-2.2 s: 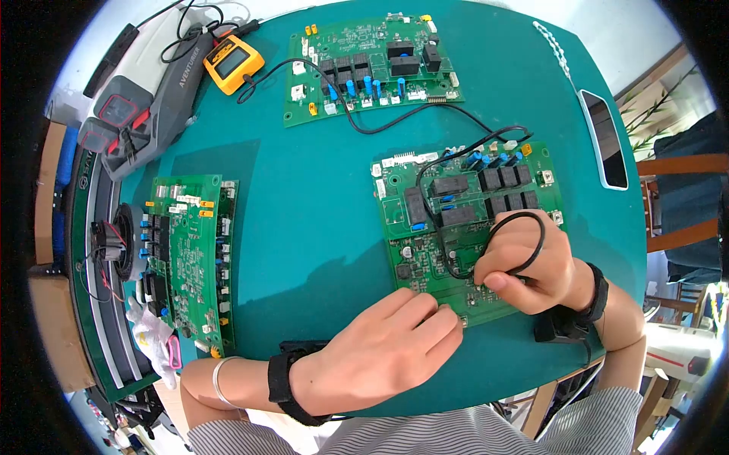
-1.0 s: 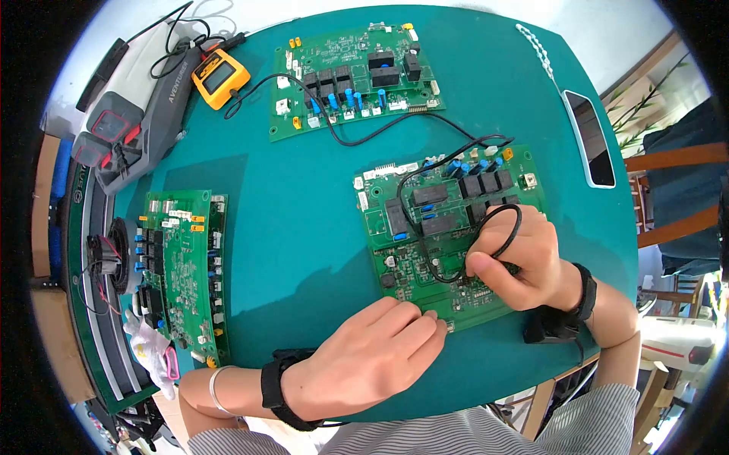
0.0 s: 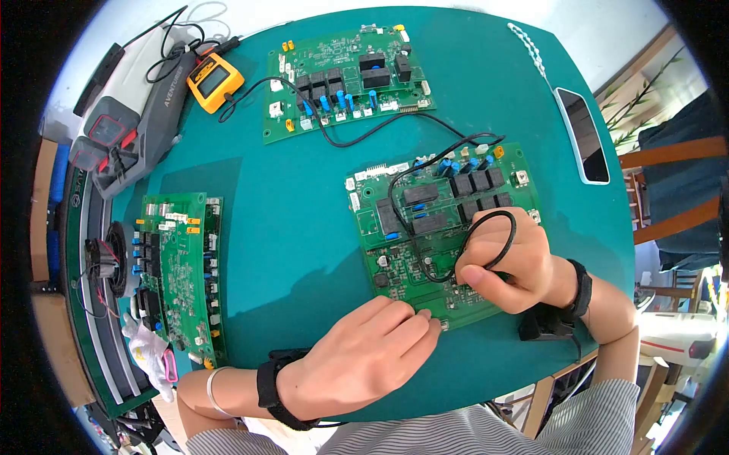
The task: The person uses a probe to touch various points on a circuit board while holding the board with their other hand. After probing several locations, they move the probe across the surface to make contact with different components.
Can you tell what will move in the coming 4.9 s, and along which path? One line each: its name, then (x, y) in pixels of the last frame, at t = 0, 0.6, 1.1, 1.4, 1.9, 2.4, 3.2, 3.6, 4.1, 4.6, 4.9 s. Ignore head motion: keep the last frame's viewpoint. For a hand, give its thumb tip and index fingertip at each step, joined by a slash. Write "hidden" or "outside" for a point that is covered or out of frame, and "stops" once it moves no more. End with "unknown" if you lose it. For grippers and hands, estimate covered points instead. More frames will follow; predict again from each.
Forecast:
black test probe with cable: (490, 265) (493, 268) (486, 261) (527, 209) (537, 241) (493, 261) (485, 250) stops
green circuit board with relays: (445, 234) (445, 235) (444, 234) (446, 240) (434, 254) (433, 255) (432, 254) (432, 254) (434, 255) hidden hidden
left hand: (403, 352)/(433, 325) (407, 349)/(435, 325) (419, 364)/(434, 329) (419, 363)/(428, 334) (405, 331)/(391, 329) (411, 336)/(423, 298) (400, 328)/(421, 299) stops
right hand: (457, 273)/(469, 275) (456, 280)/(467, 277) (452, 271)/(462, 268) (531, 201)/(512, 209) (523, 246)/(506, 237) (472, 284)/(483, 269) (463, 277)/(477, 264) stops

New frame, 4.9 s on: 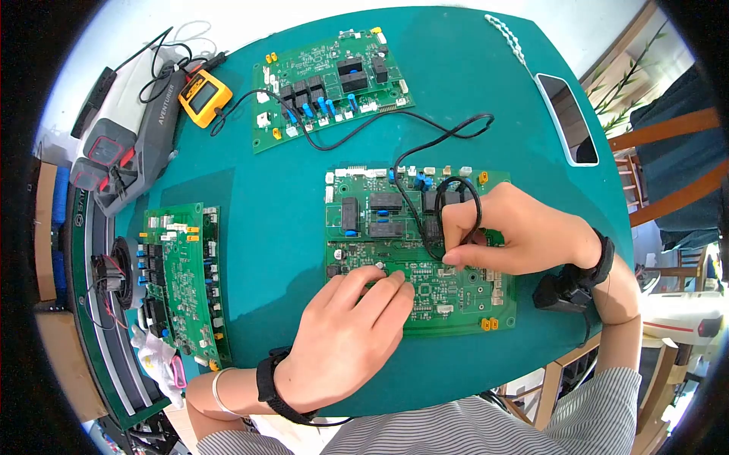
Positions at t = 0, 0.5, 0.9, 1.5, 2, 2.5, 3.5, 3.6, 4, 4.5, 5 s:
black test probe with cable: (468, 238) (468, 239) (465, 242) (469, 240) (466, 239) (460, 239) (462, 241) (462, 240) (462, 240) (460, 245) (466, 279)
right hand: (447, 266)/(463, 252) (447, 266)/(460, 253) (446, 266)/(461, 254) (449, 266)/(467, 252) (445, 265)/(460, 253) (443, 264)/(457, 251) (446, 265)/(458, 253) (446, 265)/(458, 252) (448, 263)/(457, 253) (446, 268)/(457, 255) (441, 309)/(448, 291)

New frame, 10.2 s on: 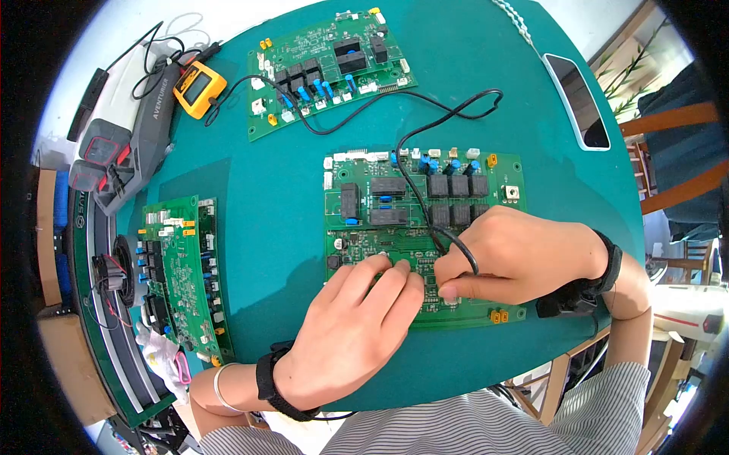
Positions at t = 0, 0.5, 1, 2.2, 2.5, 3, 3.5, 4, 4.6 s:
black test probe with cable: (474, 268) (473, 270) (469, 272) (455, 277) (456, 277) (456, 277) (456, 276) (455, 277) (450, 279)

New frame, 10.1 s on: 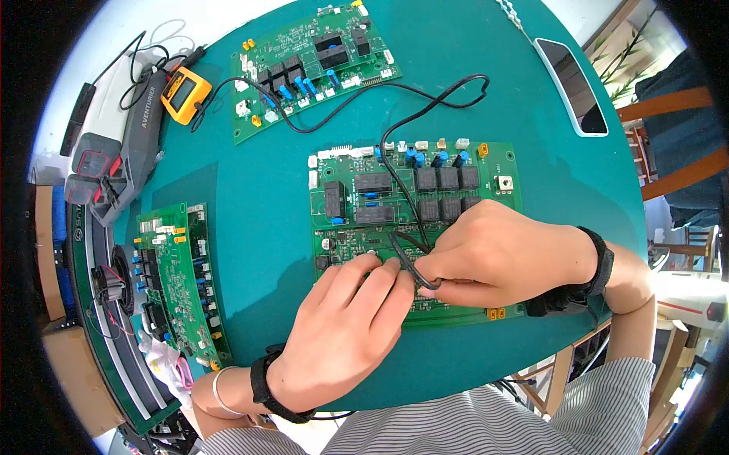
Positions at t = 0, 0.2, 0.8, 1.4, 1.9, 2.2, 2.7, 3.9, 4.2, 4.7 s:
black test probe with cable: (431, 286) (430, 286) (430, 286) (431, 286) (431, 288) (433, 287) (435, 286) (451, 279) (451, 279) (457, 279)

